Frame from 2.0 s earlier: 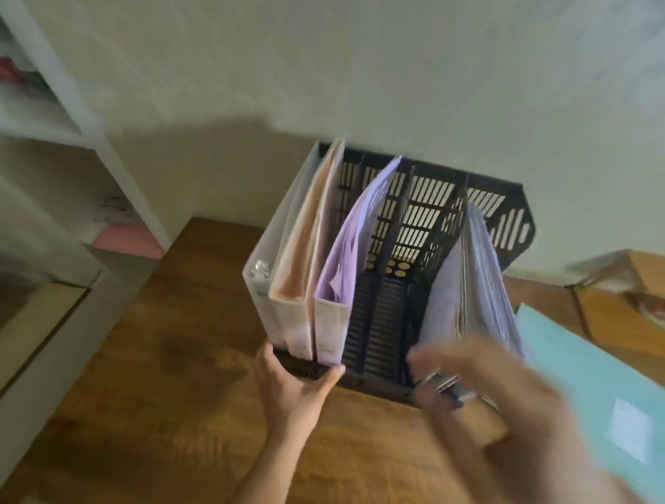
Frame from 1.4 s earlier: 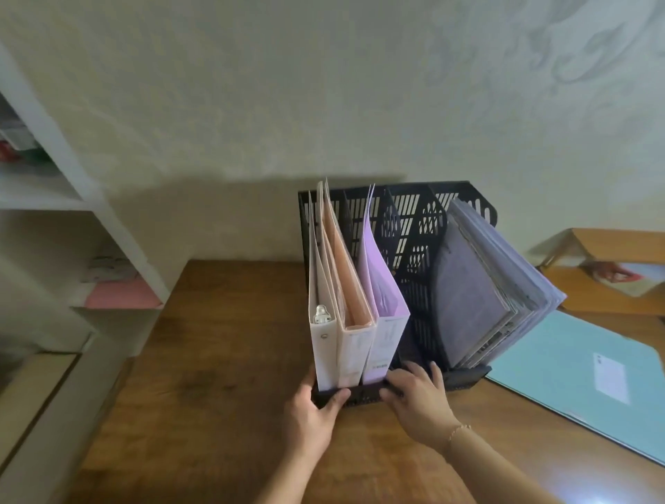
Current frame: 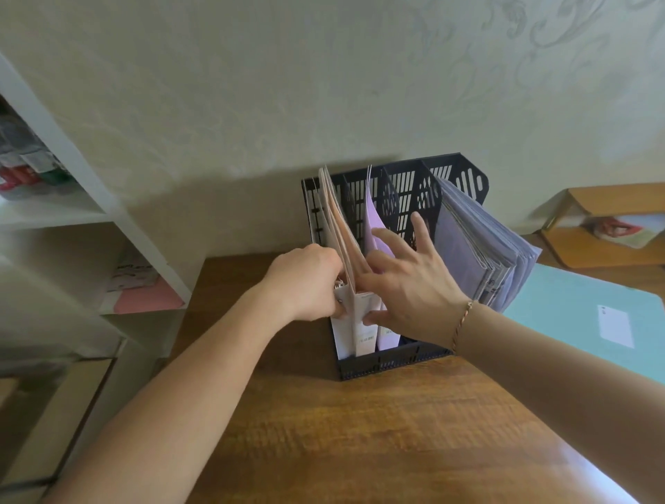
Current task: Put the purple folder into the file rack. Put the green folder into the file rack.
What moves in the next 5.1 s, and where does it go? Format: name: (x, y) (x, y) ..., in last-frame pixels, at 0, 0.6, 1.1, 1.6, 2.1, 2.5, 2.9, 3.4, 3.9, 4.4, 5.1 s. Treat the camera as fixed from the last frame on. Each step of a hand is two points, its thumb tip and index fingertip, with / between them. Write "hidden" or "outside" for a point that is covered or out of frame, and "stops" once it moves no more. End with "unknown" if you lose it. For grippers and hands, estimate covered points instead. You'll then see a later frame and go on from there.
green folder: (590, 318) (590, 318) (590, 318) (629, 320) (549, 283) (482, 252) (411, 219) (395, 226) (395, 209) (391, 221) (389, 224)
translucent white ring binder: (338, 283) (338, 287) (330, 265) (323, 245) (316, 226) (316, 226) (316, 226) (316, 226) (316, 226) (316, 226) (322, 278)
peach binder: (355, 272) (359, 272) (344, 213) stops
purple binder: (378, 249) (378, 249) (378, 249) (378, 249) (378, 249) (385, 248) (397, 246) (394, 253) (400, 255) (396, 248) (373, 243)
left hand: (348, 307)/(335, 289) (362, 301)/(349, 290) (600, 348)/(599, 337) (595, 369)/(566, 316) unknown
right hand: (373, 321)/(372, 289) (371, 319)/(371, 265) outside outside unknown

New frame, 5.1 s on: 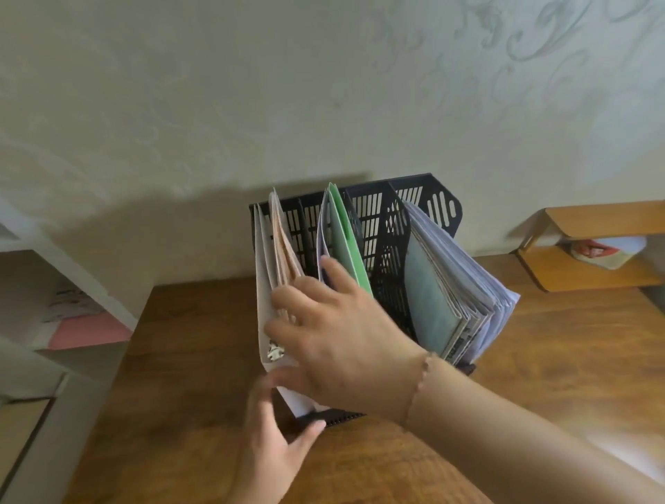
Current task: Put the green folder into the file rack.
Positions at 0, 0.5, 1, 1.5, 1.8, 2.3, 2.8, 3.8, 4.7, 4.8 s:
translucent white ring binder: (270, 333) (271, 333) (275, 338) (279, 328) (278, 333) (271, 322) (271, 312) (269, 283) (263, 287) (261, 288)
left hand: (324, 417)/(278, 369) (324, 426)/(301, 403) (323, 412)/(291, 381) (300, 371)/(278, 306) (300, 356)/(284, 317) (290, 349)/(310, 259) (309, 341)/(315, 253) (272, 318)/(309, 222) (280, 320)/(318, 223) (276, 311)/(314, 220)
right hand: (265, 381)/(272, 327) (252, 386)/(268, 348) (245, 393)/(271, 353) (320, 456)/(310, 442) (310, 465)/(305, 426) (312, 466)/(310, 448) (306, 464)/(306, 443) (284, 413)/(294, 374) stops

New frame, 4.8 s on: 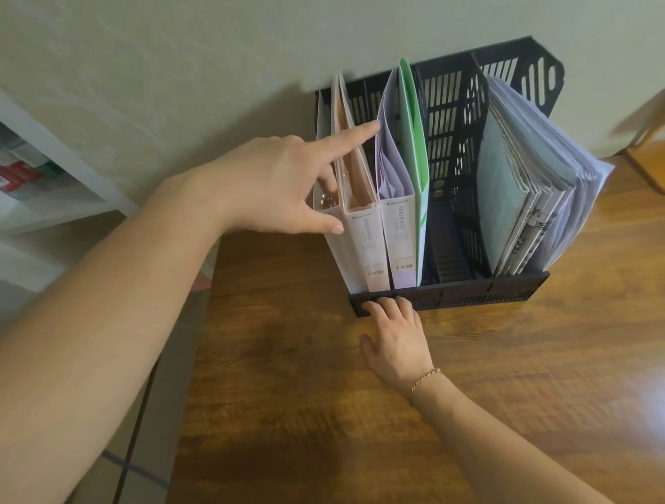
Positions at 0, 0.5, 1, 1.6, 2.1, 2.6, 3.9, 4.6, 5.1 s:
left hand: (348, 226)/(381, 115) (365, 312)/(338, 289) (365, 300)/(354, 312) (363, 301)/(355, 310) (363, 303)/(360, 309) (368, 308)/(359, 310) (345, 226)/(367, 118) (352, 225)/(367, 119) (359, 222)/(371, 109)
right hand: (362, 336)/(364, 306) (312, 228)/(326, 196) (309, 225)/(334, 214) (313, 227)/(334, 207) (306, 231)/(330, 218) (313, 212)/(325, 192) (365, 235)/(369, 176) (365, 235)/(373, 188) (360, 231)/(371, 175)

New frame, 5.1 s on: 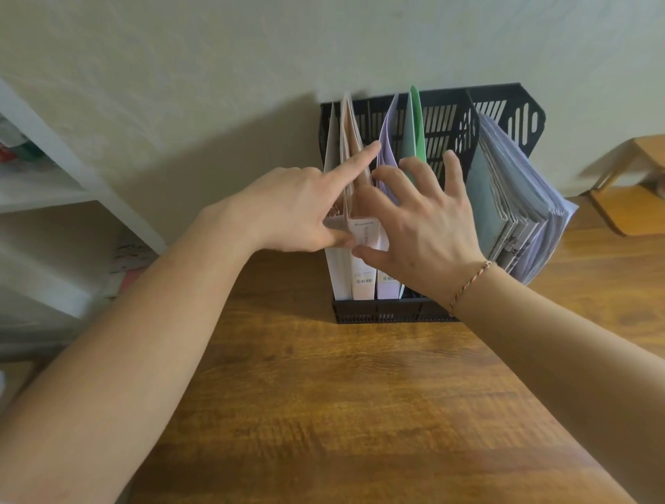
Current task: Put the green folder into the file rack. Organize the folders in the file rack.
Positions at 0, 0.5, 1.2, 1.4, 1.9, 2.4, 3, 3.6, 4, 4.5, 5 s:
stack of document sleeves: (515, 201) (515, 201) (515, 201) (515, 201) (515, 201) (515, 201) (515, 201) (515, 201) (524, 196) (528, 189) (542, 167)
left hand: (357, 236)/(379, 133) (354, 231)/(381, 129) (352, 225)/(372, 139) (347, 225)/(354, 131) (351, 293)/(330, 260) (353, 296)/(337, 283) (349, 310)/(335, 290) (368, 303)/(349, 287) (530, 215)/(510, 170) (530, 220)/(507, 191) (527, 221)/(530, 172)
right hand: (357, 245)/(371, 193) (400, 260)/(395, 194) (390, 254)/(396, 177) (432, 258)/(473, 194) (510, 429)/(531, 424) (505, 429)/(524, 422) (501, 340)/(538, 313) (480, 275)/(501, 292) (482, 286)/(493, 297) (514, 272)/(512, 254) (493, 319)/(488, 270)

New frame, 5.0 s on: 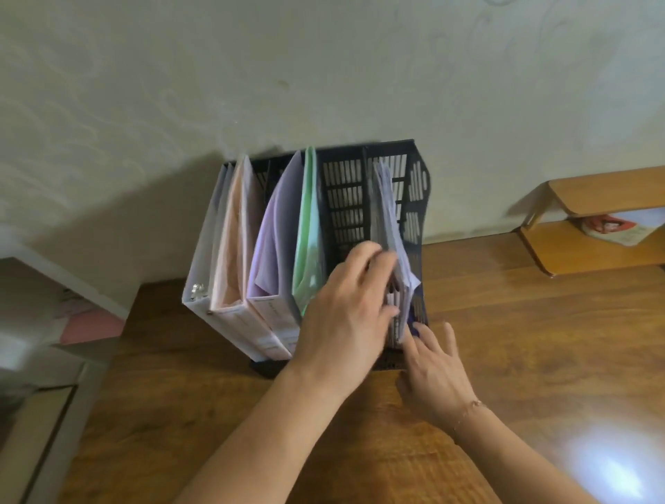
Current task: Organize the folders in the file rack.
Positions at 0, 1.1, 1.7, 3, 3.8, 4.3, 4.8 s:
black plastic file rack: (332, 258) (339, 261) (217, 302) (86, 397) (129, 305) (156, 285) (171, 271)
stack of document sleeves: (393, 255) (190, 272) stops
left hand: (398, 300)/(394, 253) (253, 354)/(253, 339) (146, 456)/(127, 440) outside (68, 446)/(51, 444) (86, 413)/(75, 407) (101, 392)/(95, 383)
right hand: (405, 379)/(403, 324) (419, 344)/(403, 328) (330, 363)/(310, 351) (214, 456)/(225, 412) (194, 403)/(212, 361) (217, 391)/(234, 354) (219, 370)/(244, 351)

